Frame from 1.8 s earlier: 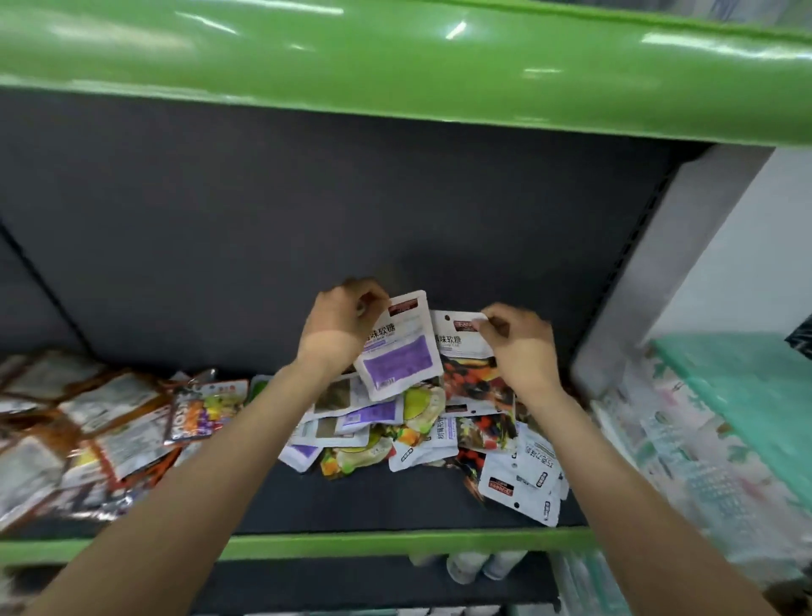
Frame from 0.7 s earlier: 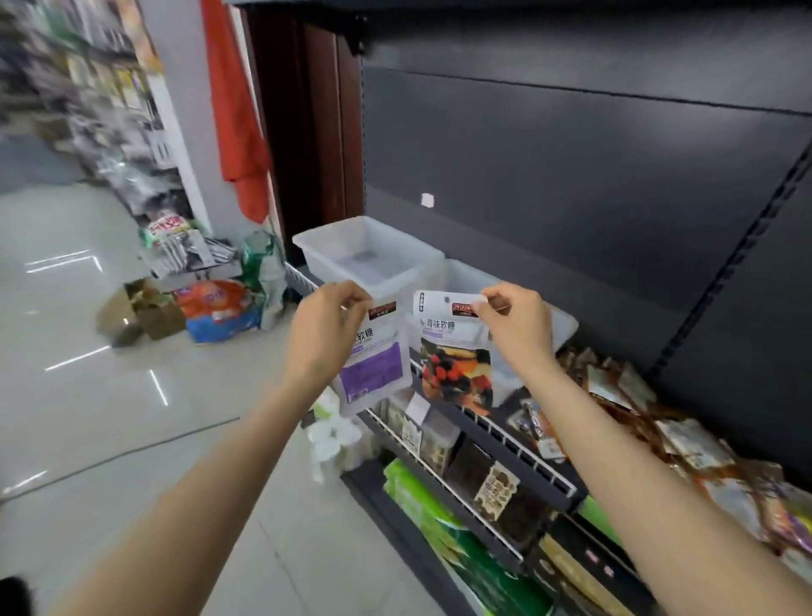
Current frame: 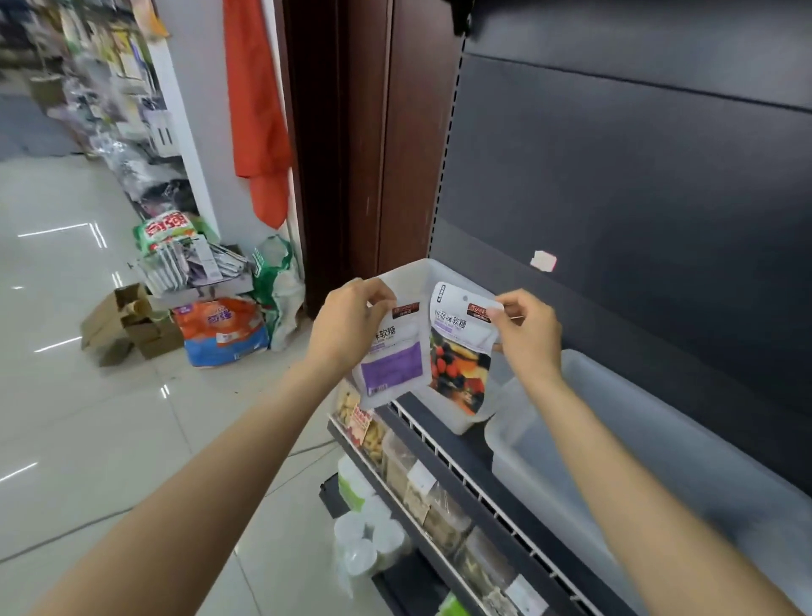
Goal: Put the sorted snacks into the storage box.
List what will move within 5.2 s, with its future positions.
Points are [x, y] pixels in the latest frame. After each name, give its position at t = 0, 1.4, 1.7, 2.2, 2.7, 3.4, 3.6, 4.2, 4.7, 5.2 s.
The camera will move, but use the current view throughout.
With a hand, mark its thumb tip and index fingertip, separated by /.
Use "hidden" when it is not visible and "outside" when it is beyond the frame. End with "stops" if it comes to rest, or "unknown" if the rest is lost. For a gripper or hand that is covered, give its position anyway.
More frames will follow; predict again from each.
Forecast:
white pouch with purple window: [392, 354] [443, 301] [445, 301] [442, 293] stops
berry picture candy pouch: [462, 348] [464, 270] stops
left hand: [389, 297]/[392, 305] [433, 252]/[444, 253] [430, 258]/[446, 248] [426, 248]/[436, 246] [473, 345]/[480, 348] outside outside unknown
right hand: [493, 310]/[489, 309] [468, 272]/[473, 265] [470, 271]/[479, 266] [461, 272]/[462, 270] [500, 378]/[507, 374] outside outside unknown

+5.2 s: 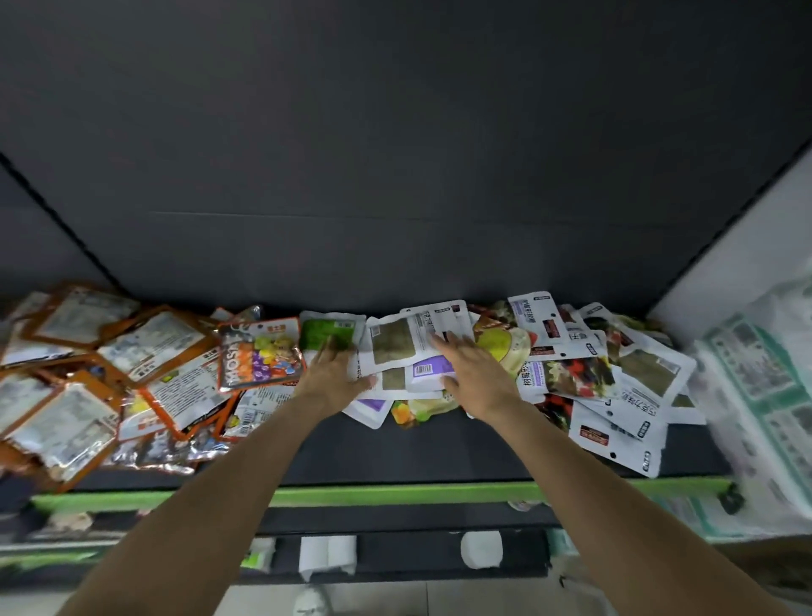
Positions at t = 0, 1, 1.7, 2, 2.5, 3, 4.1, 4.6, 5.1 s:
green cup picture candy pouch: [330, 338] [332, 354] [308, 342] [217, 364] outside outside outside outside outside
pink chocolate candy pouch: [412, 335] [445, 336] [424, 322] [353, 322] outside outside outside outside outside
left hand: [376, 374]/[350, 339] [303, 347]/[310, 334] [280, 291]/[274, 295] [175, 309]/[183, 312] outside outside outside outside outside
right hand: [440, 371]/[434, 329] [417, 379]/[422, 348] [431, 280]/[426, 278] [340, 275]/[338, 284] outside outside outside outside outside

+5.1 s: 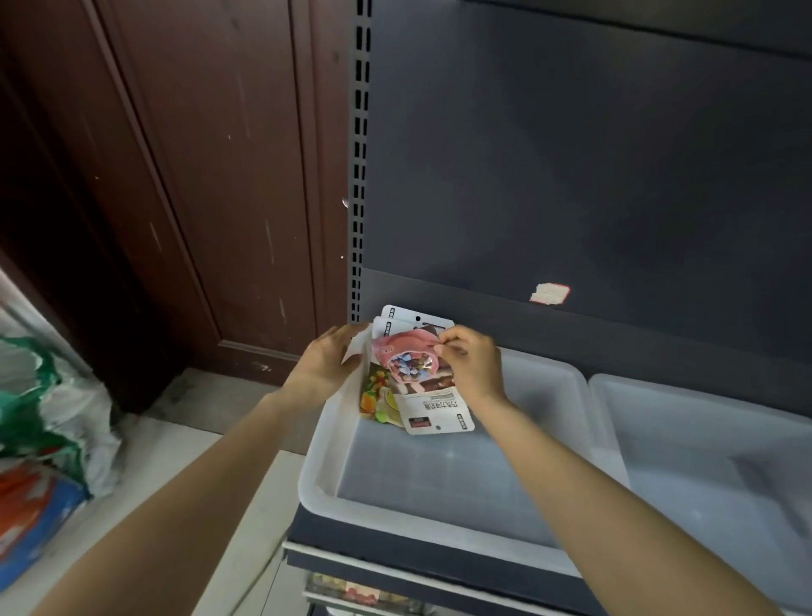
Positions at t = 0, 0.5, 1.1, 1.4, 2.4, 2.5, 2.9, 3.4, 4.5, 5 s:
pink chocolate candy pouch: [421, 378] [401, 398] [395, 410] [409, 446] stops
left hand: [358, 355]/[365, 323] [365, 342]/[376, 344] [369, 349]/[377, 346] [375, 360]/[380, 344] outside outside outside outside outside outside
right hand: [438, 349]/[433, 347] [433, 373]/[437, 372] [427, 379]/[435, 367] [424, 387]/[432, 372] outside outside outside outside outside outside

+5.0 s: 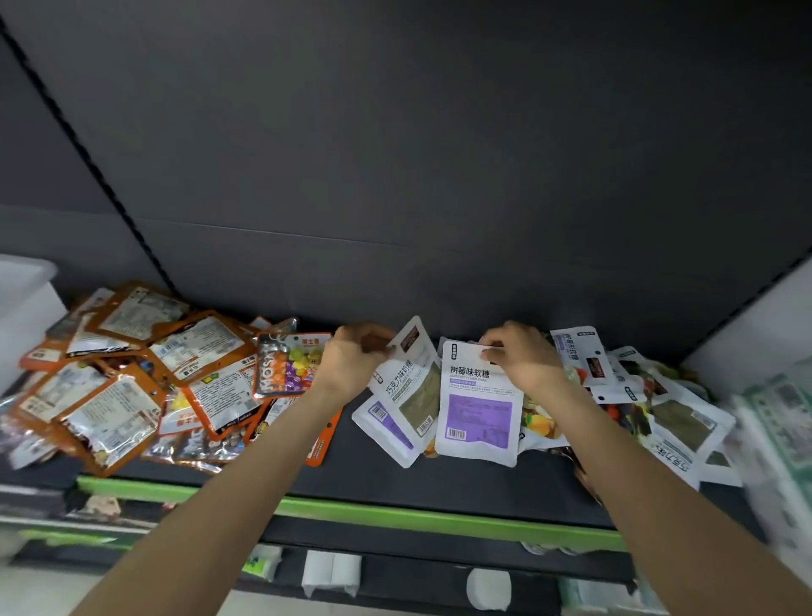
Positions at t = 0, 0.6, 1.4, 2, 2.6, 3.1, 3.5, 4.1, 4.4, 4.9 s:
white pouch with brown window: [410, 385] [195, 379] outside outside outside outside outside hidden hidden hidden
white pouch with purple window: [480, 403] [327, 353] outside outside outside outside outside outside outside outside
left hand: [386, 348]/[394, 338] [175, 311]/[195, 305] outside outside outside outside outside outside outside outside
right hand: [483, 348]/[481, 347] [321, 297]/[321, 296] outside outside outside outside outside outside outside outside

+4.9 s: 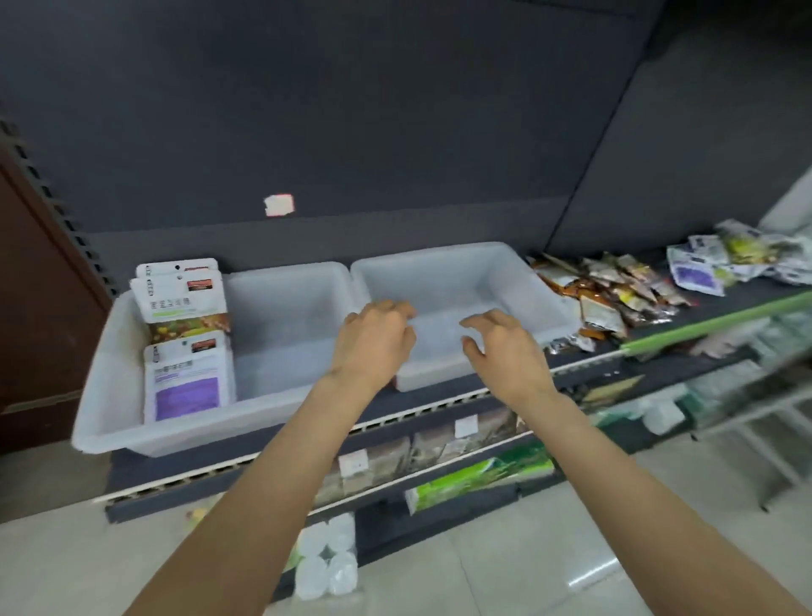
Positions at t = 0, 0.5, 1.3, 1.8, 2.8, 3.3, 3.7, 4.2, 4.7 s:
white pouch with purple window: [695, 273] [695, 273] [695, 273] [692, 273] [699, 258] [688, 234] [630, 257] [491, 298] [327, 299]
green cup picture candy pouch: [746, 248] [746, 248] [746, 248] [746, 248] [752, 258] [750, 221] [686, 248] [556, 262] [409, 265]
left hand: [403, 321]/[408, 306] [673, 308]/[670, 300] [750, 240]/[748, 239] [699, 269]/[681, 256] [706, 233]/[702, 231] [707, 205]/[700, 205] [653, 217]/[648, 224] [500, 261]/[493, 265] [301, 261]/[304, 268]
right hand: [466, 332]/[462, 313] [746, 337]/[728, 331] [804, 246]/[793, 247] [736, 248]/[731, 231] [728, 240]/[723, 237] [734, 200]/[728, 203] [671, 208]/[660, 211] [538, 206]/[530, 212] [389, 210]/[387, 220]

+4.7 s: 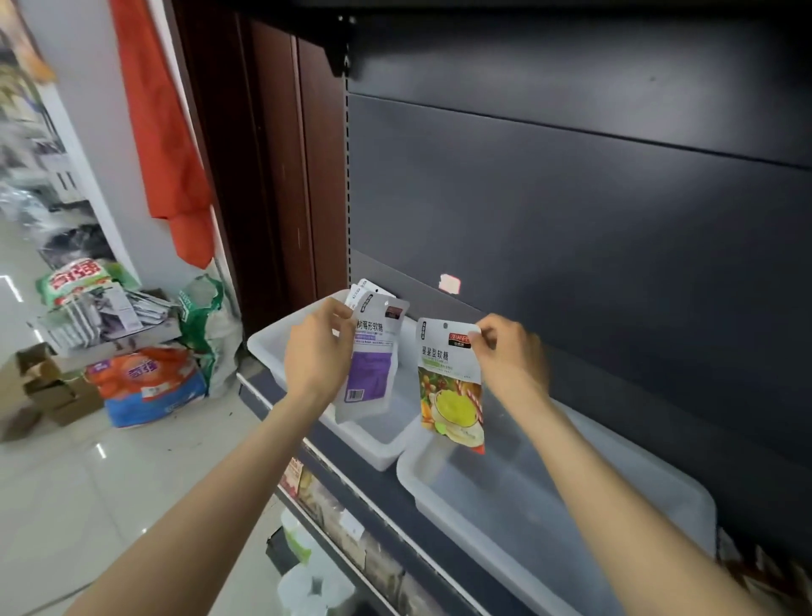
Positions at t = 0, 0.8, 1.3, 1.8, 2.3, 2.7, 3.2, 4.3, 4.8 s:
white pouch with purple window: [370, 357] [330, 356] [384, 382] [384, 382] [384, 382] [384, 382] [384, 382] hidden hidden
green cup picture candy pouch: [452, 384] [344, 333] [319, 324] [336, 370] [337, 376] [337, 376] [337, 376] hidden hidden
left hand: [350, 312]/[351, 318] [306, 303]/[317, 305] [300, 337]/[314, 304] [304, 350]/[317, 310] [302, 346]/[313, 313] [336, 323]/[347, 317] [578, 538]/[594, 522] unknown
right hand: [477, 328]/[474, 336] [377, 300]/[378, 306] [357, 310]/[348, 311] [354, 368]/[379, 358] [328, 387]/[359, 361] [360, 347]/[372, 335] [631, 600]/[632, 582] unknown

